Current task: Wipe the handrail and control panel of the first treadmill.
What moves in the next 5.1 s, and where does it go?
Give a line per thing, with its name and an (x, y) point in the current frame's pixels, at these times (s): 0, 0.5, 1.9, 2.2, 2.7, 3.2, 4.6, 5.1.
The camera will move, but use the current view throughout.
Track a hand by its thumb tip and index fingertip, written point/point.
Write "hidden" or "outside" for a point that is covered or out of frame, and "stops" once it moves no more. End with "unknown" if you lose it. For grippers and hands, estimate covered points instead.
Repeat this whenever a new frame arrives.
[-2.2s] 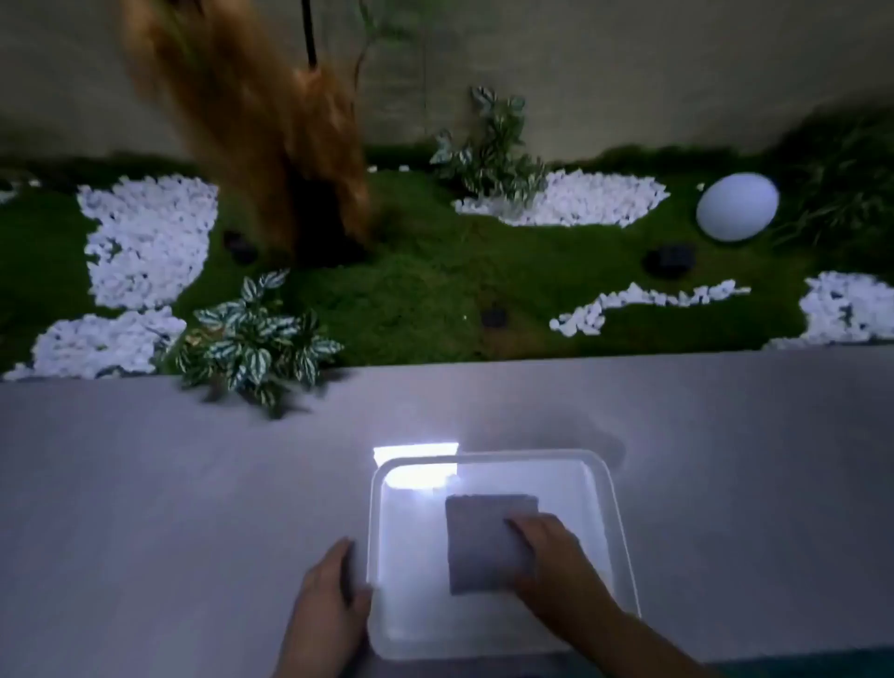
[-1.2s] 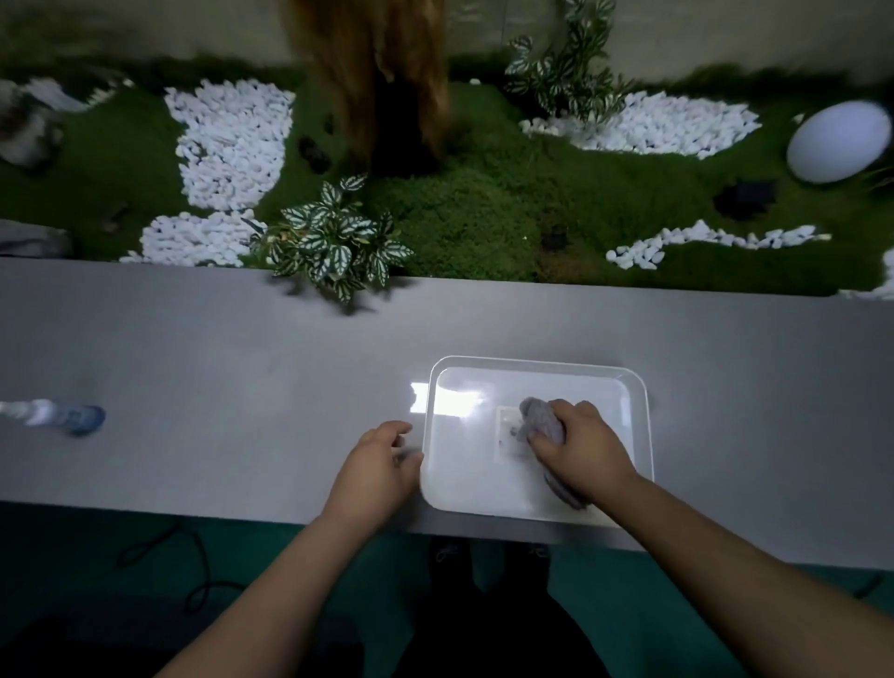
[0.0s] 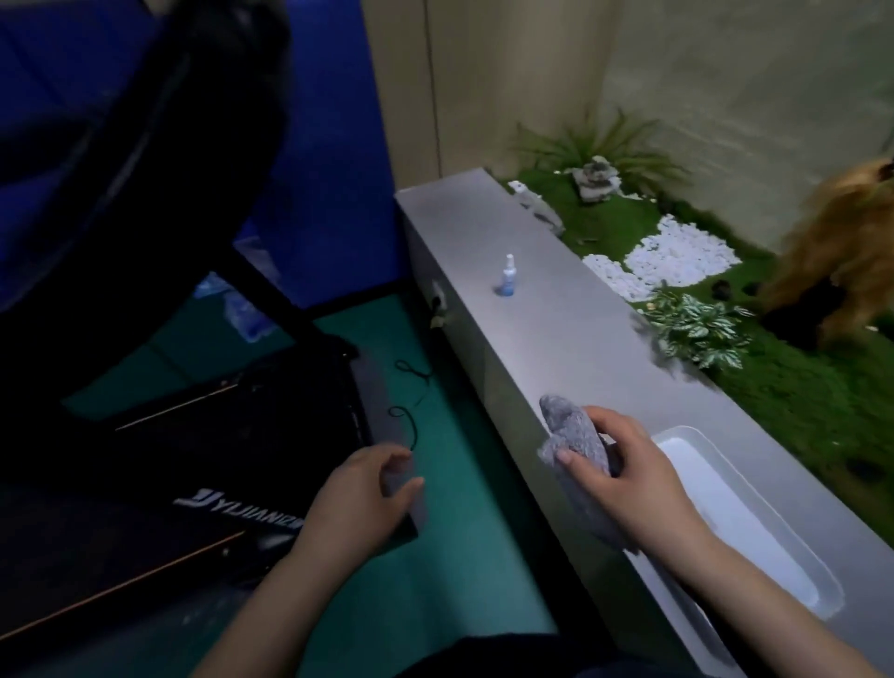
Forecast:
gray rag: (581, 461) (253, 534) outside outside outside outside outside outside
left hand: (419, 479)/(412, 453) (73, 579)/(75, 534) outside outside outside outside outside outside
right hand: (559, 457)/(563, 422) (233, 525)/(237, 483) outside outside outside outside outside outside

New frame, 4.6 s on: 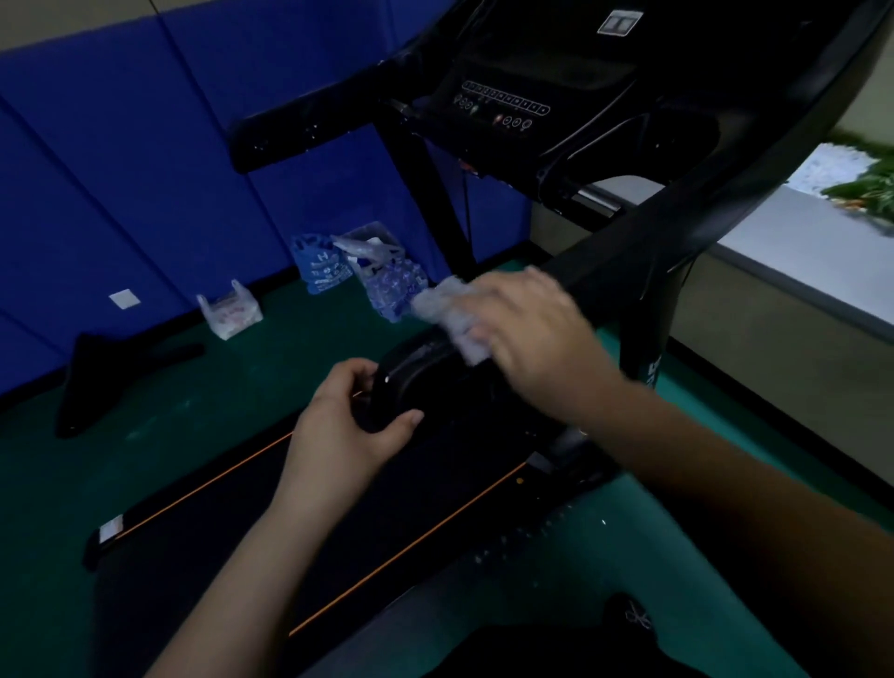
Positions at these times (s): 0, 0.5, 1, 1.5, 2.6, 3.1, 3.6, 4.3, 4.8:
gray rag: (458, 313) (514, 284) (607, 236) (527, 307) (417, 379) (412, 413) (435, 373) (401, 370) (419, 364)
left hand: (419, 419)/(386, 374) (426, 407)/(381, 363) (428, 413)/(396, 374) (487, 276)/(470, 248) (433, 379)/(414, 333) (386, 389)/(378, 356) (398, 350)/(384, 325) (415, 299)/(444, 319) (444, 298)/(469, 300)
right hand: (480, 322)/(458, 307) (538, 310)/(517, 276) (614, 254)/(605, 227) (550, 303)/(529, 255) (554, 257)/(545, 261) (554, 253)/(543, 256) (557, 254)/(545, 254) (558, 254)/(549, 259) (547, 261)/(546, 253)

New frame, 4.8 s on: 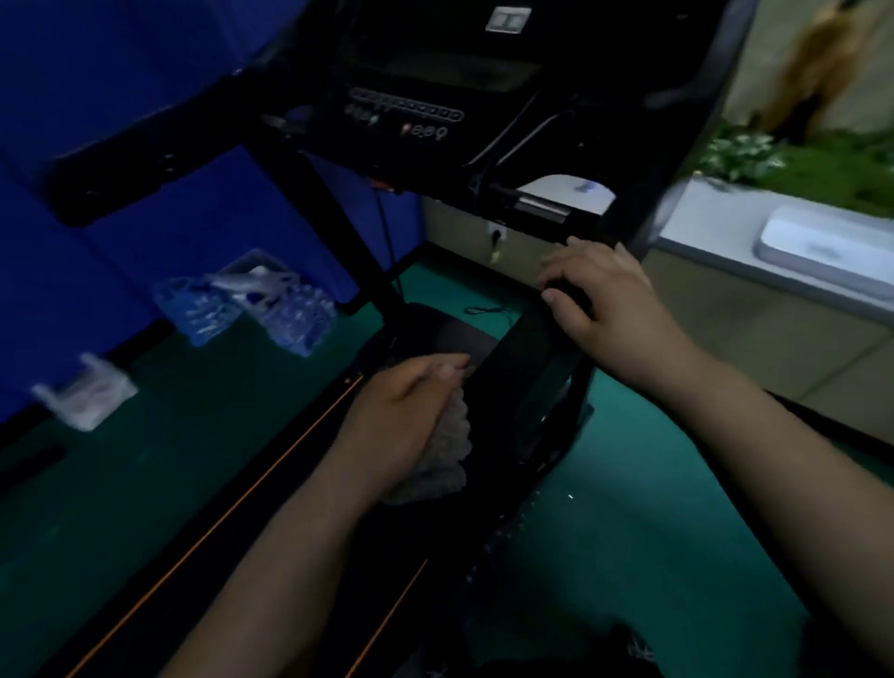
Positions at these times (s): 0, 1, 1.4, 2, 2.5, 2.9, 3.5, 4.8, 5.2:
gray rag: (440, 447) (429, 448) (421, 459) (479, 364) (516, 344) (551, 296) (550, 293) (420, 439) (662, 544)
left hand: (450, 361)/(476, 355) (414, 394)/(443, 396) (420, 416)/(445, 393) (475, 355)/(500, 338) (510, 331)/(532, 312) (545, 278)/(569, 272) (543, 285)/(565, 289) (420, 449)/(410, 346) (458, 404)/(477, 350)
right hand: (547, 290)/(536, 280) (470, 406)/(505, 355) (476, 392)/(503, 358) (473, 398)/(499, 362) (469, 393)/(498, 369) (468, 391)/(494, 364) (466, 392)/(493, 363) (494, 455)/(451, 429) (725, 542)/(671, 466)

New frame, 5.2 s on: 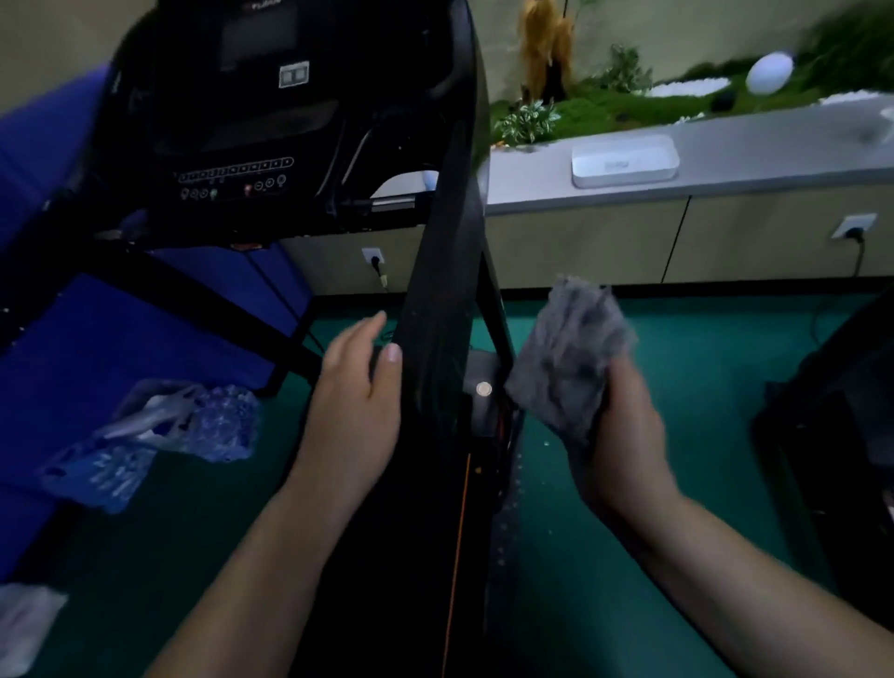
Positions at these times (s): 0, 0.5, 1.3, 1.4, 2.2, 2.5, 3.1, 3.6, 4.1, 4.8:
gray rag: (567, 358) (450, 359) (453, 286) (429, 331) (419, 254) (493, 159) (480, 222) (472, 231) (488, 245) (484, 277)
left hand: (391, 343)/(387, 304) (402, 352)/(397, 315) (392, 355)/(393, 319) (391, 356)/(392, 321) (441, 345)/(401, 299) (442, 342)/(408, 301) stops
right hand: (594, 327)/(550, 309) (435, 354)/(453, 310) (464, 308)/(449, 296) (443, 344)/(427, 323) (429, 248)/(415, 236) (506, 166)/(509, 153) (478, 243)/(468, 239) (472, 257)/(459, 259) (480, 254)/(466, 251) (480, 288)/(467, 283)

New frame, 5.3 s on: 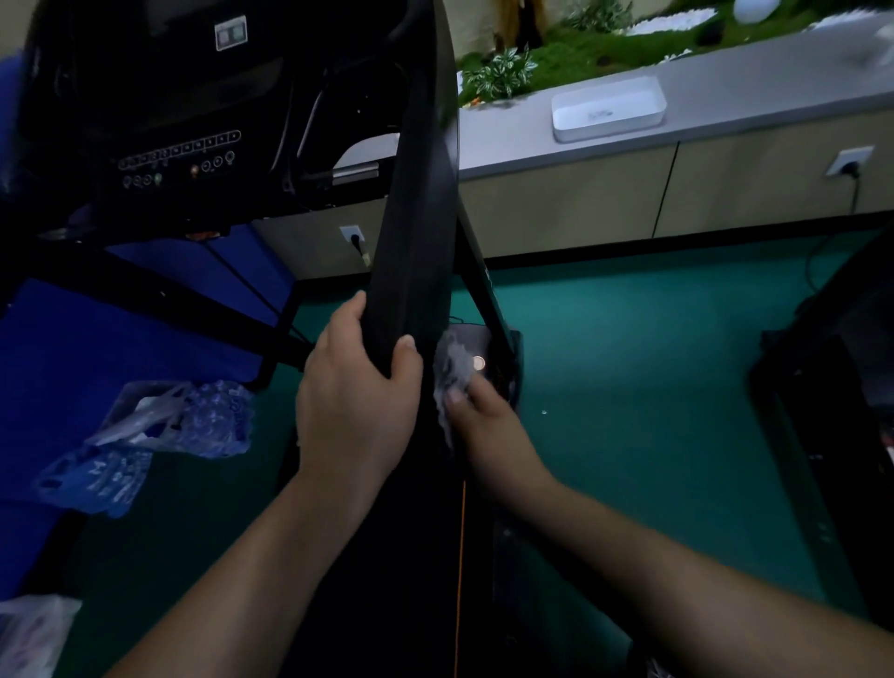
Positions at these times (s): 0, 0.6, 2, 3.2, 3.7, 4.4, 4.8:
gray rag: (453, 377) (447, 411) (228, 268) (408, 176) (415, 175) (401, 183) (263, 186)
left hand: (404, 332)/(361, 286) (404, 338)/(359, 285) (182, 242)/(220, 234) (406, 211)/(405, 152) (392, 218)/(395, 178) (387, 210)/(395, 152) (236, 205)/(270, 179)
right hand: (446, 395)/(431, 366) (439, 424)/(420, 406) (325, 214)/(335, 177) (387, 209)/(396, 154) (384, 208)/(396, 153) (381, 205)/(410, 149) (377, 205)/(418, 149)

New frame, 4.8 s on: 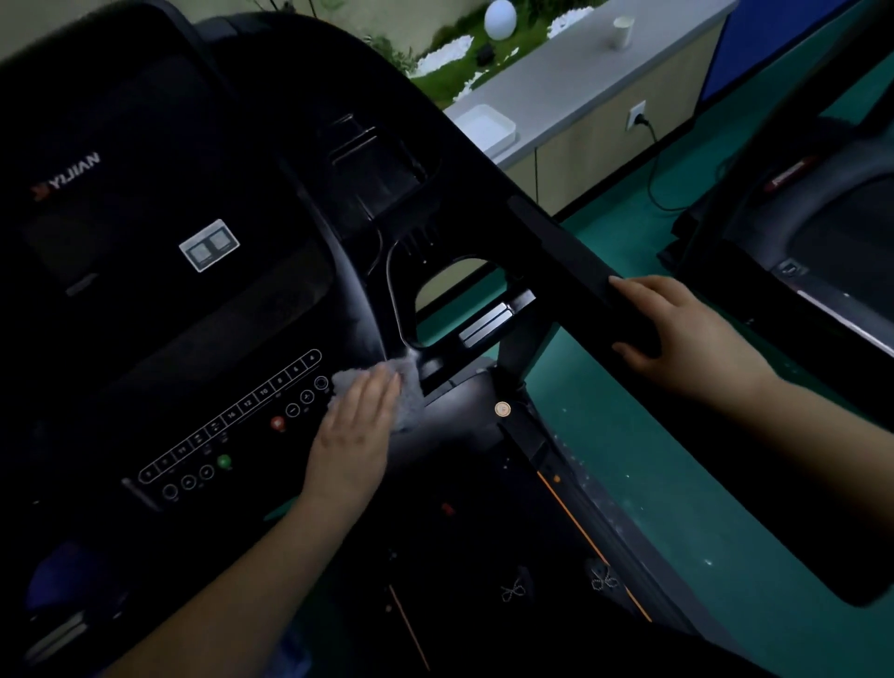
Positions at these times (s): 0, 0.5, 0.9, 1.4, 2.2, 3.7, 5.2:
gray rag: (383, 391) (375, 335) (418, 213) (404, 222) (492, 299) (558, 325) (435, 182)
left hand: (369, 429)/(383, 378) (403, 345)/(344, 305) (443, 259)/(405, 176) (416, 265)/(374, 192) (504, 314)/(476, 286) (575, 336)/(567, 336) (443, 208)/(428, 159)
right hand: (615, 349)/(614, 278) (603, 341)/(606, 260) (604, 337)/(607, 257) (606, 333)/(610, 254) (604, 335)/(608, 257) stops

